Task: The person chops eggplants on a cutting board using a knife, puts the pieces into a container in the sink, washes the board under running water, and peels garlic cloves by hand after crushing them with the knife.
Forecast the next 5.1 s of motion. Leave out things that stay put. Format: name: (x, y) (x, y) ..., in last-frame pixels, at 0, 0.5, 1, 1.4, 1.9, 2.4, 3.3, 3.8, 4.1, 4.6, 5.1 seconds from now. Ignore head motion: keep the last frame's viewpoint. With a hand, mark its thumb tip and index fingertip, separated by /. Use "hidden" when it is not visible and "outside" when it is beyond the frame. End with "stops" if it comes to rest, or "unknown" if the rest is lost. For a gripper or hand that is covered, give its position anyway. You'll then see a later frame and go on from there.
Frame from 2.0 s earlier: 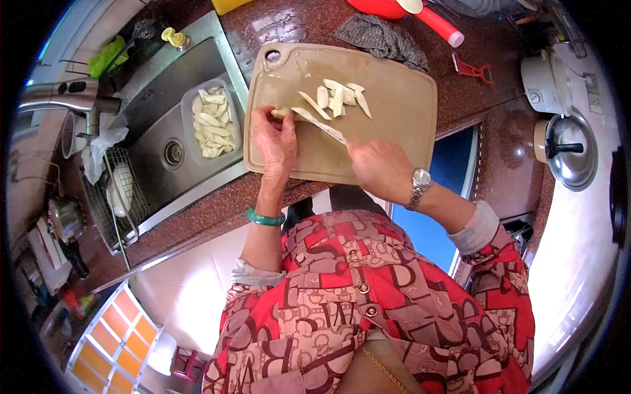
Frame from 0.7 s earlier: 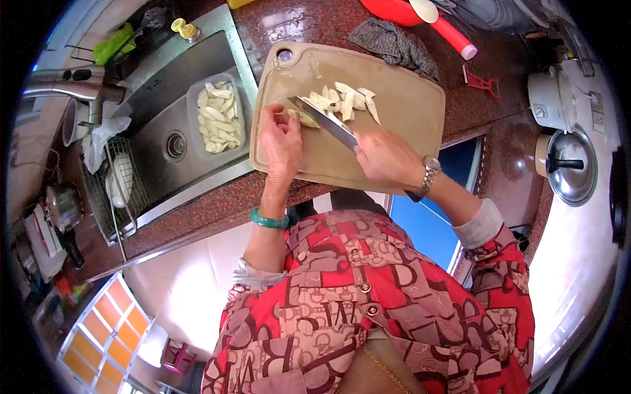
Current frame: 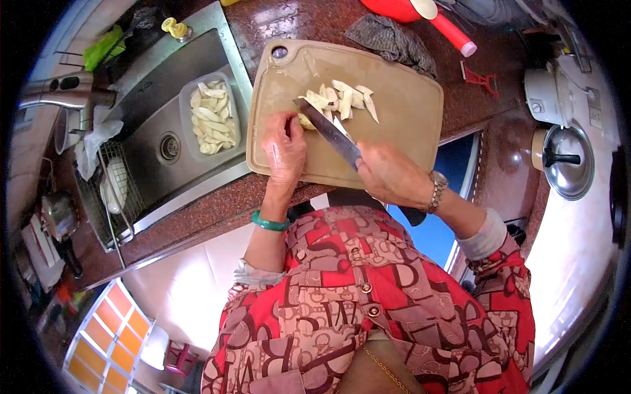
kitchen knife with black handle: (342, 145) (336, 141) (329, 131) (339, 149) (329, 139) (326, 121) (393, 140) (390, 121) (350, 118) (239, 129) (269, 120)
bunch of eggplant slices: (340, 101) (340, 101) (340, 101) (340, 101) (340, 101) (340, 101) (340, 101) (341, 101) (329, 92) (221, 114) (214, 112)
left hand: (295, 119)/(293, 115) (294, 119)/(292, 116) (294, 120)/(292, 117) (294, 119)/(290, 115) (292, 120)/(290, 116) (297, 122)/(291, 118) (350, 135)/(340, 105) (351, 122)/(317, 83) (362, 107)/(337, 76) (224, 110)/(210, 100) (218, 116)/(204, 101)
right hand: (364, 164)/(368, 162) (358, 167)/(366, 165) (347, 149)/(352, 147) (357, 163)/(362, 163) (350, 159)/(356, 158) (342, 138)/(346, 135) (422, 164)/(409, 147) (401, 137)/(397, 136) (357, 141)/(354, 142) (256, 151)/(264, 146) (281, 133)/(279, 128)

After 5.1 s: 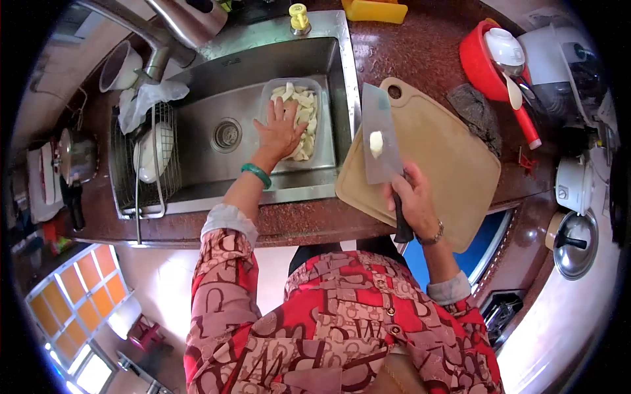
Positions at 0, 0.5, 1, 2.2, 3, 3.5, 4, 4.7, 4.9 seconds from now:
kitchen knife with black handle: (383, 158) (387, 153) (383, 156) (413, 131) stops
metal faucet lever: (148, 79) (148, 79) (148, 79) (148, 79) (156, 65) (155, 70) (154, 72) (150, 83) (150, 83)
left hand: (301, 125)/(291, 103) (313, 130)/(309, 103) (310, 129)/(307, 101) (305, 115)/(291, 91) (147, 63)/(150, 61) (158, 77)/(159, 74) (158, 80)/(159, 76) (306, 144)/(299, 109) (310, 144)/(307, 96)
right hand: (393, 176)/(387, 168) (393, 176)/(389, 169) (389, 181)/(386, 172) (416, 151)/(413, 149) stops

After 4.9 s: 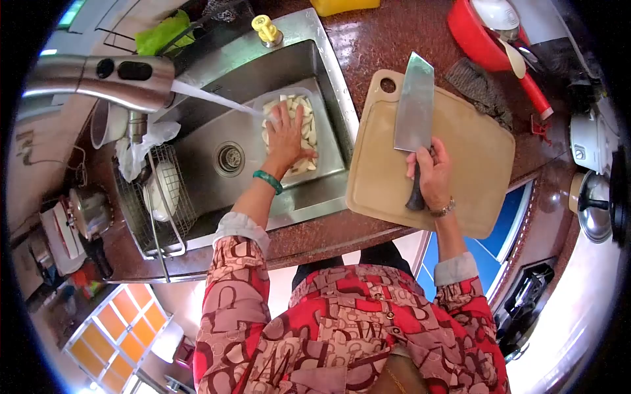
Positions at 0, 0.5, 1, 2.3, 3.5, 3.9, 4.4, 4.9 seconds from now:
kitchen knife with black handle: (414, 122) (413, 123) (415, 126) (494, 195) (372, 114) stops
tan cutting board: (432, 156) (432, 156) (432, 156) (432, 159) (311, 117) stops
metal faucet lever: (137, 136) (137, 136) (135, 127) (134, 130) (134, 130) (134, 130) (135, 121) (138, 127)
left hand: (313, 154)/(299, 106) (240, 140)/(235, 141) (136, 128)/(144, 142) (362, 151)/(347, 159) (227, 162)/(234, 164) (135, 149)/(111, 154) (142, 135)/(134, 129) (157, 129)/(178, 112)
right hand: (419, 148)/(416, 141) (419, 149)/(416, 140) (420, 147)/(416, 140) (495, 210)/(492, 207) (393, 122)/(399, 113) stops

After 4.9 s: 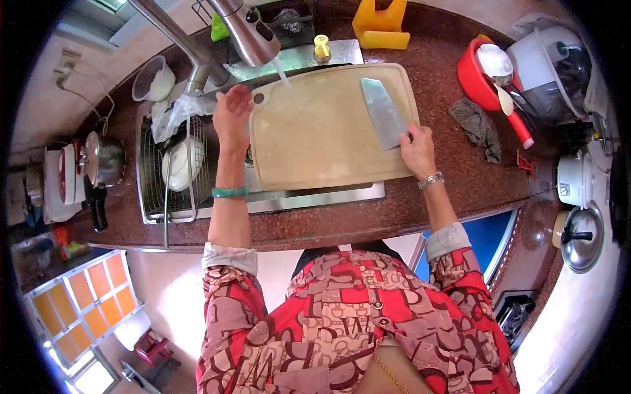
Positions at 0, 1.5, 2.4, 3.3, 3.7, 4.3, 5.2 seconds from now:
kitchen knife with black handle: (388, 127) (389, 127) (389, 125) (390, 126) (387, 130) (312, 128) (425, 133)
tan cutting board: (333, 127) (336, 125) (332, 126) (332, 127) (321, 137) (244, 192) (222, 220)
left hand: (220, 92)/(240, 87) (244, 142)/(225, 133) (240, 128)/(238, 135) (215, 107)/(212, 115) (244, 141)/(254, 141) (170, 241)/(172, 226) (140, 264)/(139, 243)
right hand: (401, 136)/(406, 130) (403, 136)/(407, 128) (402, 136)/(404, 130) (405, 136)/(408, 132) (400, 140)/(402, 138) (330, 133)/(333, 134) (436, 134)/(440, 133)

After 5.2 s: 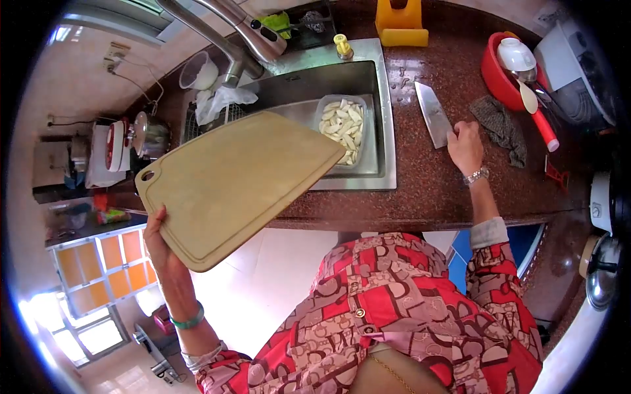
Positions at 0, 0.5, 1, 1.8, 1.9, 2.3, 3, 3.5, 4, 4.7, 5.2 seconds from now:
tan cutting board: (235, 185) (244, 193) (310, 191) (335, 2) outside outside outside outside outside outside outside
yellow plastic board stand: (400, 25) (400, 25) (400, 25) (400, 25) (400, 25) (400, 25) (404, 38) (418, 56) (280, 130) (366, 88) (406, 42)
left hand: (160, 207)/(165, 194) (150, 226)/(162, 211) (204, 216)/(220, 197) unknown
right hand: (452, 129)/(457, 129) (337, 136)/(340, 149) (424, 151)/(421, 157) (416, 61)/(393, 75) (414, 23)/(390, 35) (416, 5)/(408, 4) (418, 35)/(420, 33) (438, 63)/(436, 61) (299, 142)/(302, 140) (389, 102)/(391, 92) (414, 42)/(415, 43)

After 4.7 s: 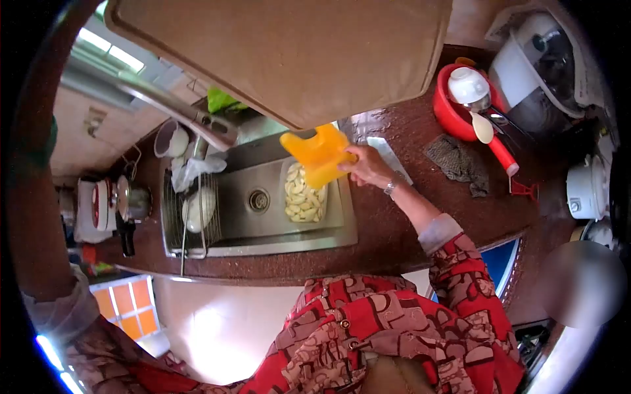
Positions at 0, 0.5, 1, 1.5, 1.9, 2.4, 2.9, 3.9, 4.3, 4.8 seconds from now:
kitchen knife with black handle: (392, 163) (392, 163) (392, 163) (392, 163) (392, 163) (392, 163) (364, 191) (381, 161) (385, 195) (269, 225)
tan cutting board: (296, 49) (353, 7) (349, 10) (342, 28) (350, 41) (342, 48) stops
yellow plastic board stand: (318, 155) (356, 97) (354, 91) (361, 102) stops
grey dishcloth: (458, 163) (458, 163) (458, 163) (458, 163) (453, 157) (409, 120) (372, 129) (391, 220) (376, 228) (376, 228)
left hand: (162, 48)/(146, 63) outside outside outside outside (395, 170)/(402, 144) (395, 210)/(400, 190) (373, 158)/(367, 154) (380, 196)/(386, 187) (246, 221)/(242, 212)
right hand: (339, 168)/(342, 155) (362, 97)/(365, 96) (364, 92)/(368, 86) (400, 110)/(405, 103) (438, 159)/(462, 142) (398, 118)/(403, 100) (358, 130)/(357, 114) (375, 235)/(371, 216) (411, 196)/(415, 175) (308, 242)/(312, 236)

